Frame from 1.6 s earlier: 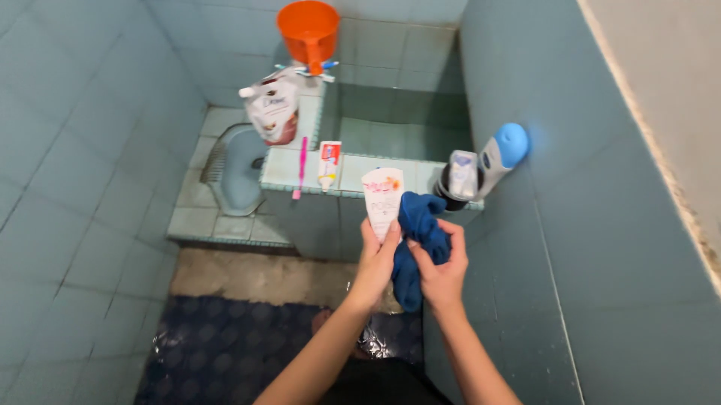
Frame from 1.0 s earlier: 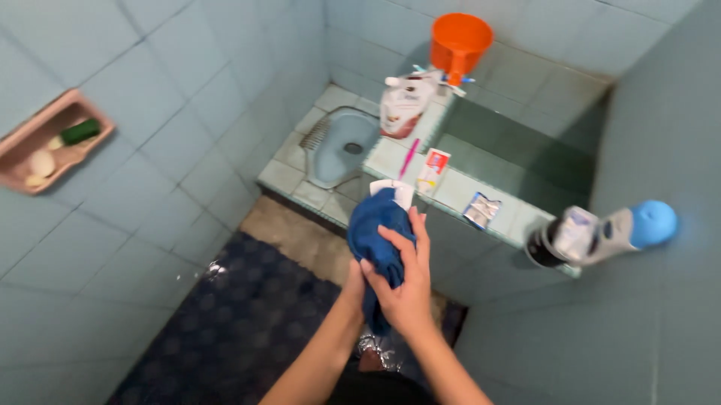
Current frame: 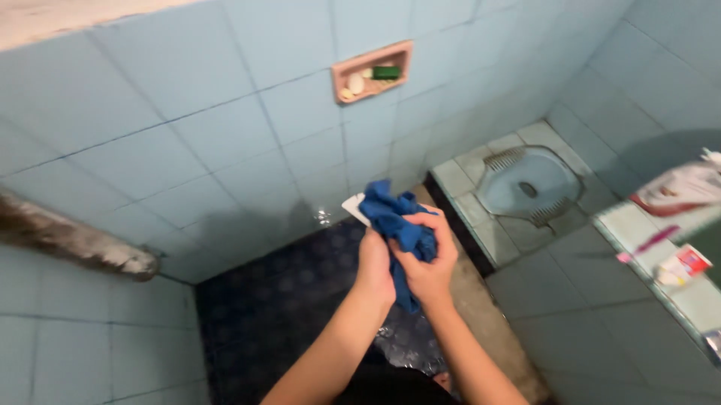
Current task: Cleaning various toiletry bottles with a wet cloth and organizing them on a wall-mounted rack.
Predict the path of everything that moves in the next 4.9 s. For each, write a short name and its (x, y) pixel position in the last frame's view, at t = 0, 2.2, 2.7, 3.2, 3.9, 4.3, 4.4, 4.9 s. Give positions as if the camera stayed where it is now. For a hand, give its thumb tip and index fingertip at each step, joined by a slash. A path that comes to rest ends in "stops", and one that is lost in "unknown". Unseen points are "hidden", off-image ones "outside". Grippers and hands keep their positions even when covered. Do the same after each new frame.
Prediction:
dark blue cloth: (397, 227) hidden (279, 198) (470, 228) outside outside outside outside
white and pink face wash tube: (358, 209) outside outside hidden hidden hidden hidden hidden
left hand: (380, 211)/(404, 209) outside (258, 197)/(246, 87) (417, 180)/(438, 146) outside outside outside outside

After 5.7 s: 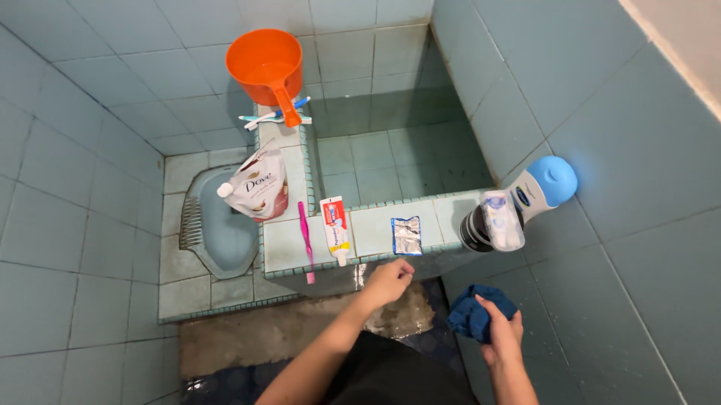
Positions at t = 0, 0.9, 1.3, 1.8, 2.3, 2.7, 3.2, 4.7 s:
dark blue cloth: (478, 313) (473, 311) (485, 325) (515, 294) (523, 268) (515, 276) (501, 273) (528, 310)
small clear and white toiletry pack: (502, 220) (502, 220) (496, 222) (479, 225) (484, 257) (491, 259) (470, 258) (366, 224)
round jar with black lid: (479, 230) (479, 230) (479, 230) (479, 230) (479, 230) (479, 230) (479, 230) (480, 215)
left hand: (410, 276)/(409, 270) (434, 250)/(450, 228) (474, 206)/(510, 203) (452, 247)/(461, 212) (468, 285)/(466, 240) (463, 258)/(471, 283) (466, 254)/(480, 263) (486, 241)/(461, 182)
right hand: (481, 297)/(497, 295) (479, 295)/(496, 296) (490, 311)/(506, 314) (516, 293)/(540, 293) (518, 255)/(548, 255) (512, 263)/(521, 246) (503, 257)/(515, 250) (504, 314)/(557, 293)

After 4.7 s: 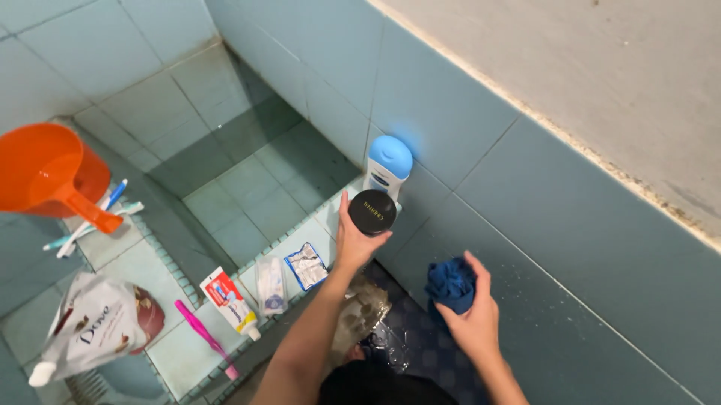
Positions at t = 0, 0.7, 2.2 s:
dark blue cloth: (451, 285) (431, 303) (423, 298)
round jar with black lid: (372, 213) (389, 259) (400, 326)
left hand: (389, 234)/(338, 192) (403, 271)/(342, 216) (403, 299)/(331, 289)
right hand: (435, 300)/(463, 255) (428, 316)/(425, 282) (415, 302)/(393, 242)

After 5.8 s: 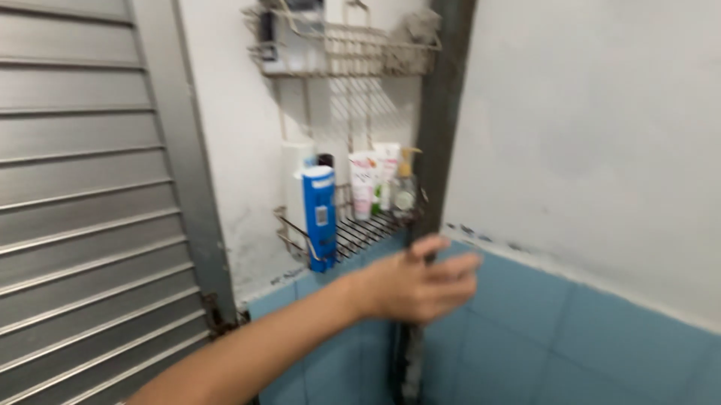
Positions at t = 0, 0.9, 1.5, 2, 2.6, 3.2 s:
left hand: (457, 292)/(450, 292) outside unknown

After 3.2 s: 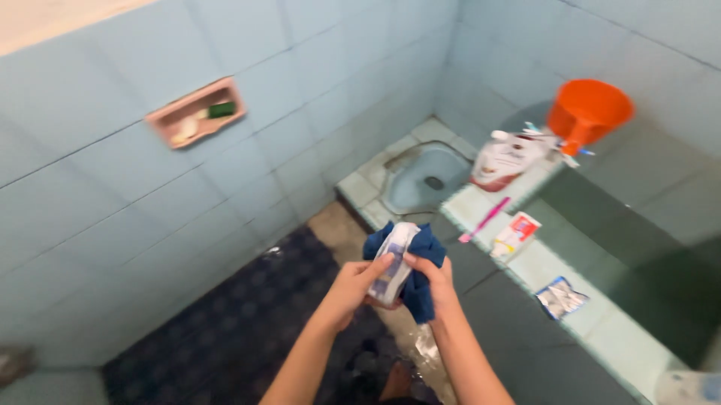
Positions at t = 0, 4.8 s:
left hand: (388, 260)/(403, 275) outside

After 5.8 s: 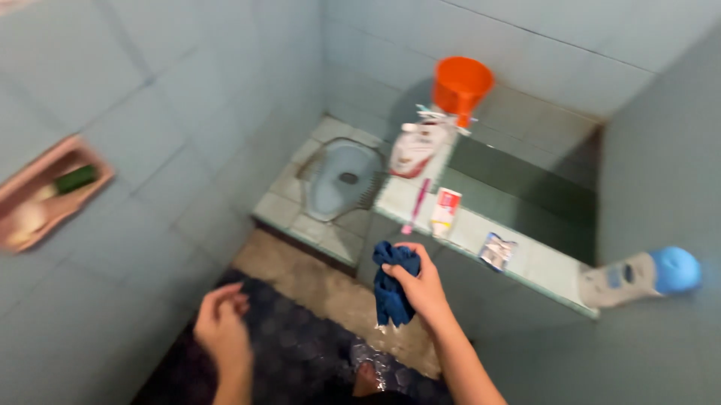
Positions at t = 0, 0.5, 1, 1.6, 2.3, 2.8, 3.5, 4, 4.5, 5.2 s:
dark blue cloth: (393, 282) (487, 318) (526, 324) (576, 375) (638, 379) (511, 317) (495, 301) (486, 292) (449, 285) (467, 292)
white Cetaphil bottle with blue cap: (636, 278) (636, 278) (636, 278) (627, 278) (591, 275) (513, 257) (461, 207) (437, 205) (425, 212) (437, 216)
left hand: (228, 301)/(235, 291) (396, 245)/(408, 244) (461, 237)/(471, 242) (599, 304)/(610, 254) (582, 277)/(584, 281) (486, 250)/(513, 268) (452, 207)/(459, 204) (432, 203)/(438, 197) (409, 218)/(439, 203) (413, 221)/(452, 204)
right hand: (387, 269)/(394, 252) (486, 300)/(495, 291) (535, 309)/(547, 308) (583, 359)/(597, 357) (652, 381)/(657, 354) (480, 326)/(522, 290) (491, 287)/(486, 270) (476, 298)/(488, 269) (440, 272)/(466, 236) (456, 277)/(468, 243)

